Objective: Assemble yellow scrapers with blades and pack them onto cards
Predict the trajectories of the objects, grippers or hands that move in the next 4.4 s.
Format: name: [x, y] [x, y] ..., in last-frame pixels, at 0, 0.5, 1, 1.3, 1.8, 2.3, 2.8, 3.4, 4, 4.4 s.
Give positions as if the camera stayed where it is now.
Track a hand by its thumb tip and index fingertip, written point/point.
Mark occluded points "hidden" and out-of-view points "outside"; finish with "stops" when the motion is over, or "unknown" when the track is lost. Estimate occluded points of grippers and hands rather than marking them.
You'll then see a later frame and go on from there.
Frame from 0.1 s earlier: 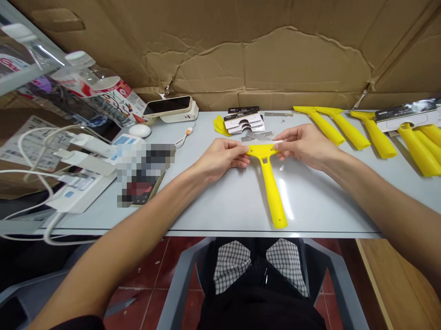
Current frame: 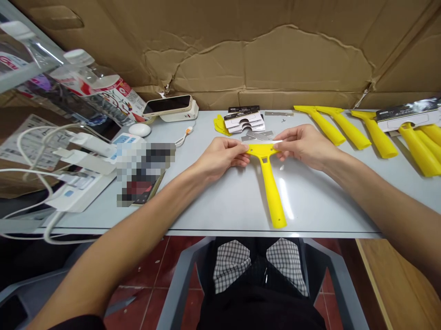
yellow scraper with metal blade: [269, 177] [269, 178] [268, 180] [267, 180] [268, 180] [271, 183] [273, 185] [282, 188] stops
small silver screw: hidden hidden hidden hidden [294, 147] [290, 137] [270, 149] [264, 156] [262, 158] [261, 159]
left hand: [251, 147]/[251, 153] [250, 149]/[252, 154] [251, 150]/[251, 155] [250, 150]/[251, 156] [249, 150]/[251, 156] [253, 152]/[253, 158] [255, 153]/[256, 161] [262, 157]/[263, 165] stops
right hand: [269, 148]/[275, 142] [269, 152]/[274, 142] [269, 152]/[273, 146] [306, 125]/[302, 128] [302, 149]/[297, 152] [289, 139]/[293, 140] [263, 146]/[271, 149] [263, 158]/[264, 158] [267, 159]/[262, 159] [276, 156]/[262, 163]

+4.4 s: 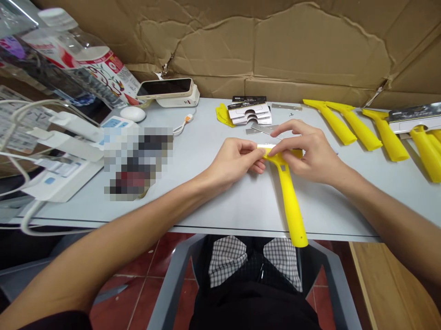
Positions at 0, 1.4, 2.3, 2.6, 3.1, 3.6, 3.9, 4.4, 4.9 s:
yellow scraper with metal blade: [287, 185] [279, 173] [255, 162] [254, 163] [253, 162] [251, 163] [242, 164] [242, 156] [246, 155]
small silver screw: [269, 154] [262, 143] hidden hidden hidden hidden hidden [258, 122] [256, 127]
left hand: [267, 150]/[269, 160] [261, 140]/[261, 148] [267, 159]/[268, 132] [266, 160]/[269, 140] [267, 158]/[266, 140] [268, 161]/[268, 142] [275, 154]/[266, 151] [270, 143]/[254, 153] [264, 146]/[249, 163]
right hand: [285, 153]/[269, 159] [276, 146]/[279, 134] [278, 143]/[279, 125] [276, 145]/[278, 125] [273, 150]/[278, 129] [270, 141]/[277, 130] [294, 109]/[296, 116] [279, 136]/[274, 131] [277, 141]/[279, 143]

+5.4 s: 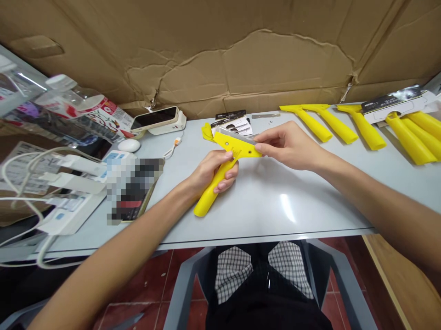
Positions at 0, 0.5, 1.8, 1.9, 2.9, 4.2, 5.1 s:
clear-handled screwdriver with red collar: hidden hidden hidden hidden hidden [300, 140] [277, 140]
small silver screw: hidden [277, 146] [252, 153] [252, 153] [251, 150] [250, 149] [246, 147]
left hand: [237, 151]/[226, 177] [241, 152]/[230, 174] [246, 155]/[233, 177] [247, 155]/[233, 177] [243, 153]/[231, 174] [241, 151]/[229, 170] [239, 150]/[230, 169]
right hand: [251, 151]/[252, 154] [284, 147]/[279, 149] [252, 156]/[252, 156] [252, 156]/[252, 156] [260, 149]/[251, 154] [296, 143]/[293, 136] [275, 145]/[268, 146]

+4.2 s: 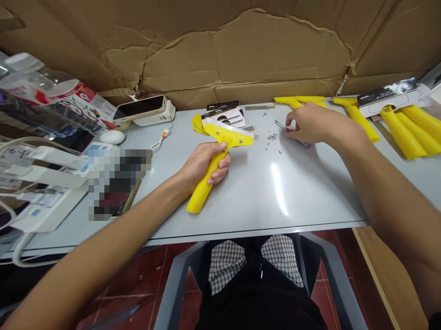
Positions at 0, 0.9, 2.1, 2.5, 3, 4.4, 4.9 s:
clear-handled screwdriver with red collar: [294, 134] [269, 132] [266, 135] [260, 128] stops
right hand: [289, 136]/[287, 129] [267, 138]/[259, 138] [264, 137]/[254, 146] [263, 132]/[253, 128] [256, 127]/[255, 129] [270, 130]/[259, 122] [269, 131]/[260, 123]

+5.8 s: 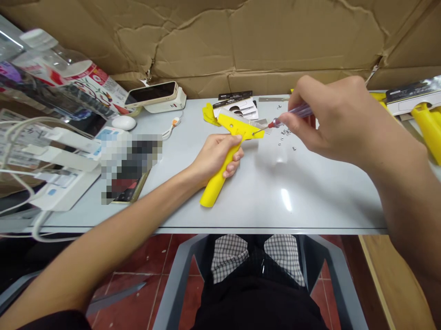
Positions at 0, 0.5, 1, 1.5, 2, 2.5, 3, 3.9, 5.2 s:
right hand: [284, 116]/[283, 110] [284, 120]/[285, 116] [284, 121]/[286, 116] [285, 119]/[285, 117] [287, 122]/[283, 116] [285, 125]/[282, 121] [287, 124]/[279, 120] [279, 121]/[288, 127] unknown

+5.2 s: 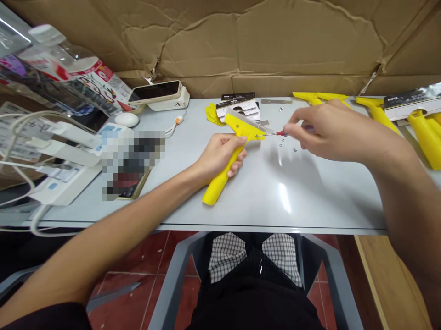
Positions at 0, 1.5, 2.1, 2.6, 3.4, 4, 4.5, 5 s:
yellow scraper with metal blade: [232, 156] [232, 154] [233, 154] [247, 167] [249, 159] stops
left hand: [252, 140]/[240, 155] [244, 130]/[240, 157] [243, 129]/[244, 145] [254, 147]/[261, 156] [252, 148]/[258, 149] [252, 149]/[259, 149] [253, 150]/[260, 150] [256, 151]/[261, 152]

